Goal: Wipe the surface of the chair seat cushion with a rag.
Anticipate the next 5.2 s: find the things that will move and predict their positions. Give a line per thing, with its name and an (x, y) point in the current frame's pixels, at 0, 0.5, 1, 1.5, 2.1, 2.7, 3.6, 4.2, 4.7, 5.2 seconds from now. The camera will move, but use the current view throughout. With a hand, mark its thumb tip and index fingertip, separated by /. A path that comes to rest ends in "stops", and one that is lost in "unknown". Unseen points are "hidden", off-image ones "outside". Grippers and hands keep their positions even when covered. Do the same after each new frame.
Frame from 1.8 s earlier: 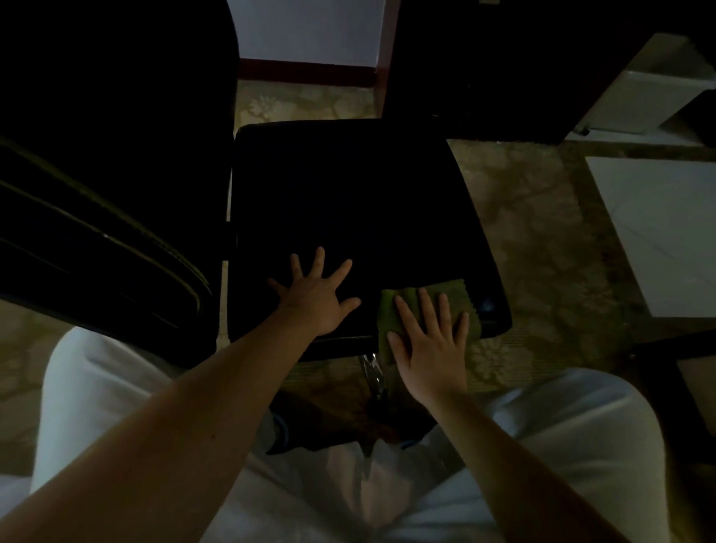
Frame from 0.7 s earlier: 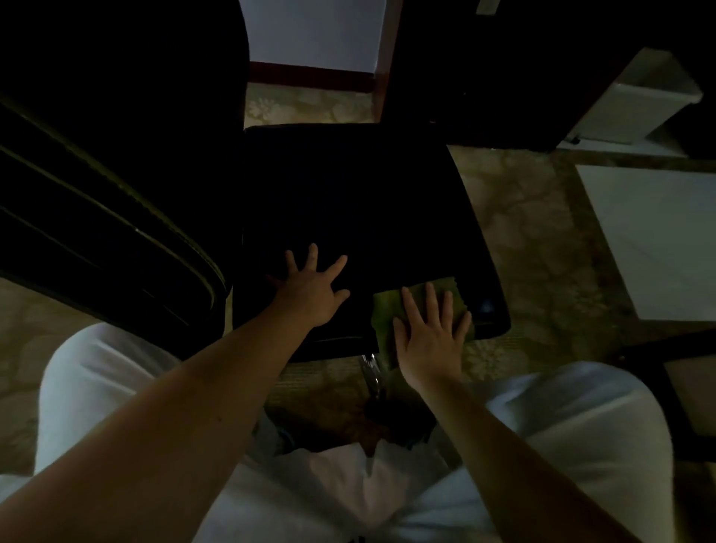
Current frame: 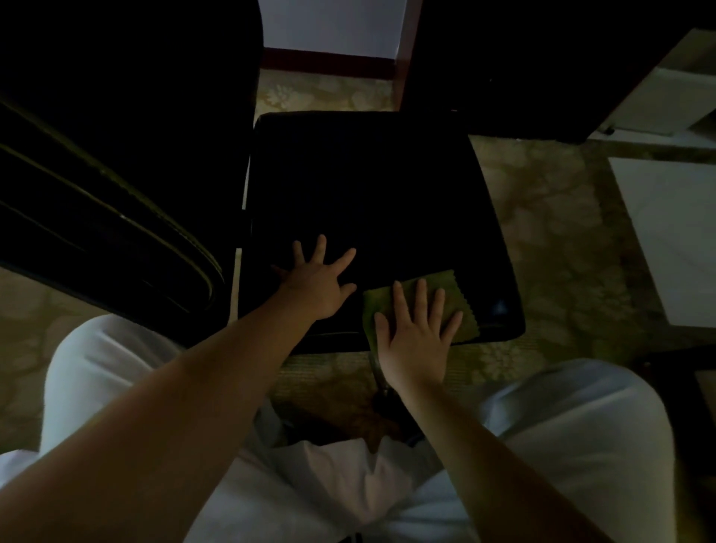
green rag: (418, 312) (420, 314) (416, 308) (421, 311) (415, 312) (402, 312) (379, 310) (341, 308) (319, 302) (325, 302)
left hand: (355, 283)/(351, 244) (356, 283)/(353, 245) (355, 283)/(353, 245) (357, 283)/(355, 246) (346, 289)/(352, 255) (336, 287)/(349, 256) (418, 322)/(408, 282) (373, 325)/(365, 292) (349, 314)/(334, 281) (356, 311)/(351, 278)
right hand: (381, 313)/(400, 281) (382, 316)/(397, 284) (377, 312)/(391, 281) (386, 317)/(399, 286) (371, 319)/(390, 286) (358, 325)/(370, 290) (418, 267)/(414, 242) (394, 286)/(404, 256) (380, 294)/(397, 262) (389, 288)/(399, 260)

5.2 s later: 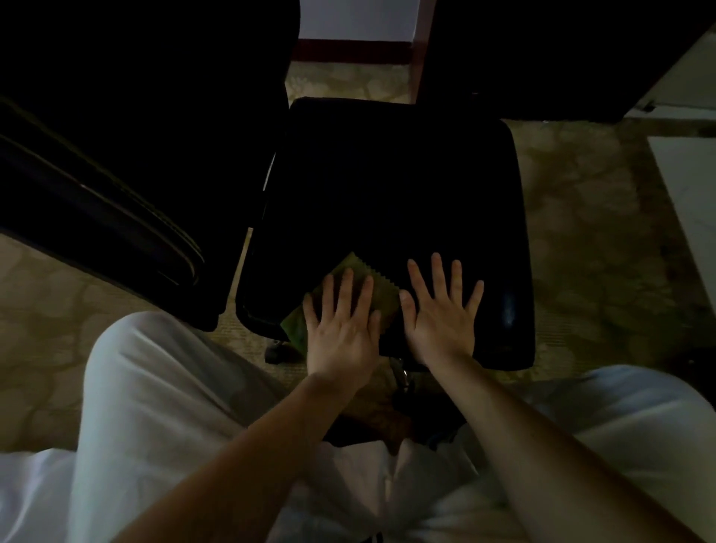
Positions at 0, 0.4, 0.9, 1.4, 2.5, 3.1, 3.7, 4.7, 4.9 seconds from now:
green rag: (341, 305) (344, 307) (340, 303) (332, 301) (320, 306) (307, 301) (295, 292) (280, 293) (281, 290)
left hand: (373, 313)/(367, 279) (373, 323)/(376, 283) (368, 320)/(373, 288) (367, 314)/(368, 280) (356, 304)/(344, 274) (334, 293)/(328, 265) (318, 306)/(327, 269) (329, 314)/(306, 278) (334, 322)/(310, 278)
right hand: (407, 290)/(417, 258) (406, 290)/(418, 259) (407, 291)/(418, 260) (401, 293)/(416, 260) (382, 282)/(393, 249) stops

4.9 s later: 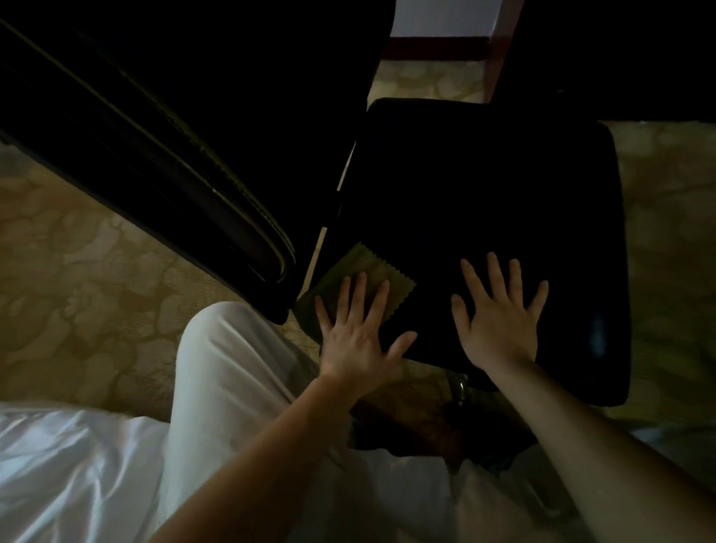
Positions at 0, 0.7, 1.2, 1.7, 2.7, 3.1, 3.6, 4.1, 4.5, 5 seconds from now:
green rag: (355, 293) (353, 290) (350, 287) (350, 278) (357, 259) (356, 248) (359, 246) (363, 241) (362, 257) (369, 244)
left hand: (407, 331)/(383, 283) (404, 315)/(368, 271) (391, 304)/(353, 265) (392, 308)/(352, 255) (403, 281)/(361, 235) (396, 274)/(364, 223) (397, 275)/(370, 220) (401, 261)/(371, 217) (401, 282)/(371, 235) (403, 273)/(377, 224)
right hand: (460, 295)/(472, 260) (455, 295)/(469, 261) (454, 294)/(469, 261) (453, 294)/(466, 261) (421, 254)/(431, 219) (414, 252)/(426, 221) (415, 254)/(426, 222) stops

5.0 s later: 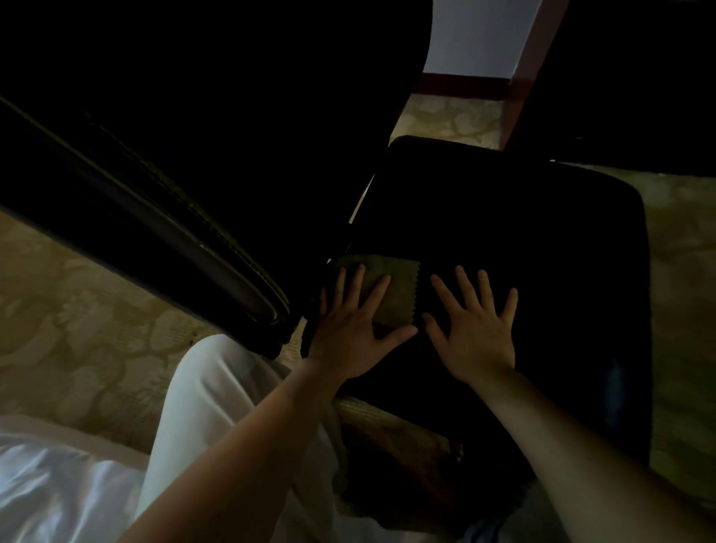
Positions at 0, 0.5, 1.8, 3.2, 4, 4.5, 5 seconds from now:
green rag: (374, 293) (372, 293) (383, 270) (387, 266) (389, 256) (390, 259) (397, 242)
left hand: (408, 329)/(384, 272) (408, 327)/(386, 270) (416, 302)/(394, 251) (413, 271)/(396, 232) (419, 262)/(402, 222) (420, 267)/(403, 226) (427, 251)/(412, 210)
right hand: (426, 312)/(438, 275) (429, 287)/(437, 251) (435, 287)/(439, 254) (442, 268)/(450, 233) (451, 255)/(454, 224) stops

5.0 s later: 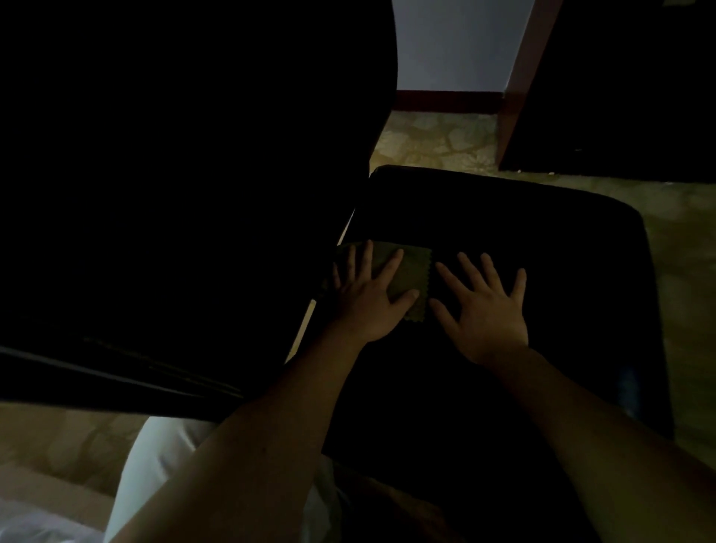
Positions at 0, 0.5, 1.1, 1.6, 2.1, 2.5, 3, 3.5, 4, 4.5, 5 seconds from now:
green rag: (381, 280) (380, 284) (385, 275) (389, 262) (387, 269) (387, 272) (388, 266) (388, 264) (387, 256) (393, 243) (393, 241)
left hand: (414, 290)/(396, 245) (415, 292)/(397, 248) (420, 282)/(399, 240) (426, 268)/(404, 226) (423, 275)/(402, 234) (422, 278)/(400, 236) (424, 272)/(402, 231) (425, 269)/(404, 228) (423, 260)/(398, 222) (430, 248)/(407, 209) (428, 246)/(406, 208)
right hand: (436, 299)/(441, 261) (439, 270)/(449, 233) (440, 276)/(449, 236) (439, 275)/(449, 235) (440, 275)/(451, 234) (440, 275)/(450, 236) (441, 274)/(449, 235) (436, 267)/(447, 228) (436, 267)/(446, 230) (440, 262)/(456, 231) (442, 264)/(453, 230)

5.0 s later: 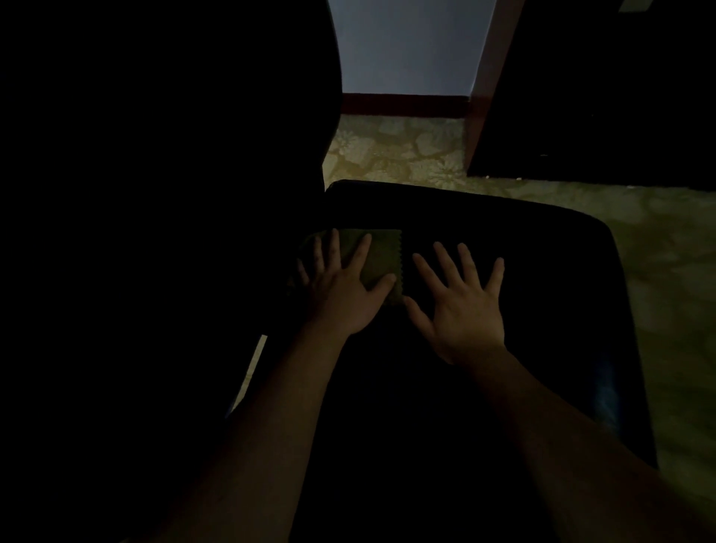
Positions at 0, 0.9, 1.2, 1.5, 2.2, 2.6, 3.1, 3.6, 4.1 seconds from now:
green rag: (351, 268) (356, 249) (354, 252) (357, 246) (359, 241) (365, 222) (364, 223) (368, 203) (371, 200)
left hand: (390, 272)/(364, 230) (397, 251)/(365, 214) (393, 257)/(361, 219) (403, 250)/(365, 212) (390, 244)/(368, 209) (395, 225)/(374, 193) (396, 227)/(374, 194) (397, 204)/(374, 176) (400, 198)/(378, 173)
right hand: (405, 295)/(417, 254) (402, 298)/(417, 257) (401, 297)/(417, 256) (400, 298)/(416, 253) (401, 296)/(418, 257) (404, 294)/(420, 259) (415, 261)/(426, 227) (411, 265)/(423, 235) (413, 263)/(424, 236)

